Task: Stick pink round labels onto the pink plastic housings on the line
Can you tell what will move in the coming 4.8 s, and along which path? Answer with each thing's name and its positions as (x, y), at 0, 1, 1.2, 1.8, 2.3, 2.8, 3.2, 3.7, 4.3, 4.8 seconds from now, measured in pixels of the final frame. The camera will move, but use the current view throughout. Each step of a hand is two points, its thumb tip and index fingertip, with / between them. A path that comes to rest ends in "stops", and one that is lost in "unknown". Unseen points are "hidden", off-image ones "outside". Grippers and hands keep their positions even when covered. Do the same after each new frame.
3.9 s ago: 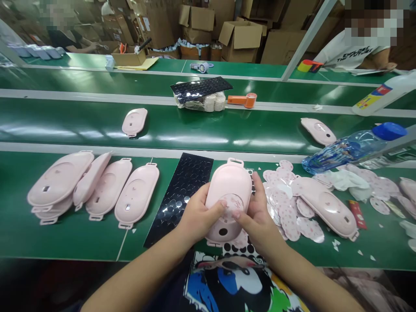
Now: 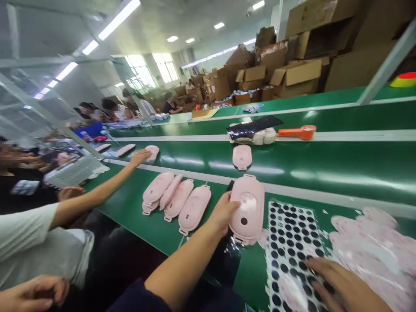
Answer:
pink plastic housing: (247, 208) (260, 204) (261, 206) (265, 203) (252, 214) (232, 184) (243, 202) (234, 176) (260, 187) (295, 229)
black round sticker: hidden hidden hidden (294, 236) (299, 240) (321, 244) (340, 250) (341, 252) (332, 249) (332, 250)
left hand: (238, 202)/(236, 192) (254, 204)/(249, 195) (254, 205)/(249, 196) (262, 208)/(250, 192) (254, 212)/(248, 196) (238, 184)/(223, 164) (247, 200)/(236, 189) (232, 161)/(233, 162) (253, 180)/(246, 174) (282, 229)/(267, 213)

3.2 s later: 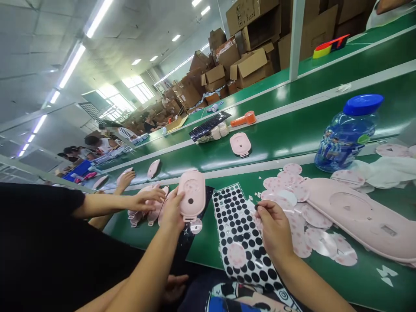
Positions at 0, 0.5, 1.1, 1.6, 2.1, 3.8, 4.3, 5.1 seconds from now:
pink plastic housing: (191, 193) (189, 175) (215, 177) (221, 201) (213, 224) (181, 224) (181, 224) (195, 213)
pink plastic housing: (240, 145) (240, 145) (240, 145) (240, 145) (240, 145) (212, 204) (177, 204) (168, 202)
pink plastic housing: (153, 169) (153, 169) (153, 169) (153, 169) (153, 169) hidden (150, 200) (149, 194)
black round sticker: (256, 207) (256, 207) (254, 208) (253, 209) (250, 211) (186, 198) (161, 209) (209, 192)
left hand: (187, 191)/(183, 185) (182, 164)/(185, 164) (207, 173)/(204, 171) (207, 204)/(206, 196) (199, 219)/(201, 213) unknown
right hand: (259, 206)/(260, 205) (258, 207)/(258, 206) (255, 208)/(257, 205) (255, 207)/(259, 206) (251, 211)/(252, 209) (183, 196)/(187, 198) (158, 207)/(161, 207) (208, 197)/(209, 195)

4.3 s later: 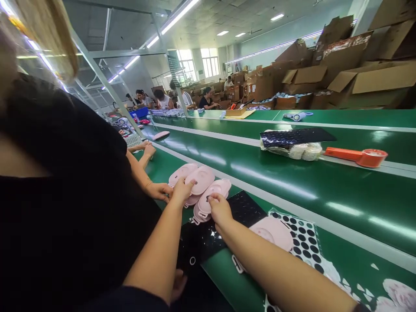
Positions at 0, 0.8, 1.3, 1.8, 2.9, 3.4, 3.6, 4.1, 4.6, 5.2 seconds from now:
pink plastic housing: (270, 236) (262, 242) (259, 234) (262, 244) (268, 234) (260, 236) stops
pink plastic housing: (199, 180) (205, 177) (205, 177) (205, 177) (205, 177) (203, 180) (203, 181) (215, 147) (231, 144) (232, 146)
black round sticker: (208, 198) (318, 246) outside (322, 299) (303, 292) (284, 274) (290, 278) (278, 213) (235, 165) (239, 167)
left hand: (194, 176)/(192, 177) (256, 237)/(258, 221) (274, 238)/(266, 213) (267, 239)/(255, 223) (264, 230)/(251, 204) (215, 182)/(212, 185) (208, 167)/(204, 166) (198, 139)/(201, 134) (217, 137)/(220, 133) (221, 140)/(222, 135)
right hand: (207, 195)/(208, 196) (316, 254)/(313, 249) outside (324, 307)/(323, 300) (298, 289)/(303, 294) (283, 276)/(285, 276) (294, 281)/(294, 282) (279, 220)/(285, 214) (241, 168)/(254, 170) (243, 171)/(258, 173)

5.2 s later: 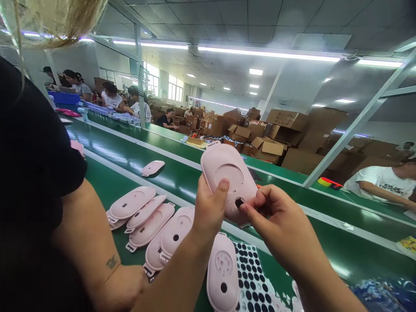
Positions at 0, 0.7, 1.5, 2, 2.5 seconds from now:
pink plastic housing: (229, 183) (227, 181) (229, 196) (210, 246) (176, 230)
black round sticker: (240, 203) (240, 205) (233, 198) (219, 261) hidden
left hand: (225, 177)/(217, 170) (227, 180)/(217, 173) (221, 186)/(224, 187) (198, 235)/(197, 212) (175, 233)/(173, 217)
right hand: (245, 206)/(256, 209) (244, 204)/(256, 207) (262, 206)/(236, 211) unknown

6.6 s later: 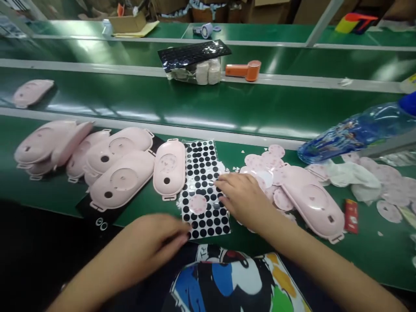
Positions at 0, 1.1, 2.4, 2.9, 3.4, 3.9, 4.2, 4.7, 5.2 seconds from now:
pink plastic housing: (313, 201) (313, 201) (288, 178) (284, 177) (278, 164) (219, 161) (228, 165) (221, 159) (236, 167)
black round sticker: hidden hidden (369, 233) (346, 228) (288, 202) (241, 181) (244, 187) (238, 184) (261, 200)
pink round patterned label: hidden hidden hidden hidden hidden (285, 195) (280, 194) (285, 190) (245, 172)
left hand: (194, 226)/(200, 217) (219, 198)/(217, 170) (314, 214)/(287, 177) (310, 215)/(280, 176) (292, 199)/(269, 164) (227, 177)/(213, 151) (234, 183)/(219, 156) (232, 181)/(209, 152) (243, 190)/(220, 155)
right hand: (224, 196)/(217, 186) (271, 189)/(269, 193) (341, 232)/(338, 235) (330, 228)/(327, 237) (295, 202)/(294, 173) (291, 198)/(286, 184) (290, 192)/(290, 196) (294, 187)/(297, 194) (263, 179)/(267, 191)

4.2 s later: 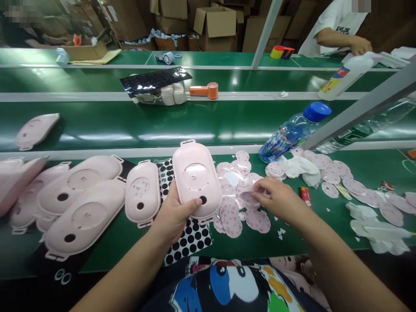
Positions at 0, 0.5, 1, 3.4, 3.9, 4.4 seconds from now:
pink plastic housing: (196, 180) (187, 176) (198, 182) (224, 129) stops
black round sticker: (202, 200) (197, 198) (212, 209) (225, 133) stops
pink round patterned label: (248, 196) (248, 192) (204, 185) (223, 125) stops
left hand: (202, 196)/(189, 172) (200, 195)/(179, 170) (206, 202)/(189, 171) (169, 231)/(171, 213) (178, 246)/(182, 224) (177, 248)/(181, 231)
right hand: (256, 193)/(257, 196) (254, 188)/(258, 193) (221, 188)/(225, 199) (212, 211)/(204, 196) unknown

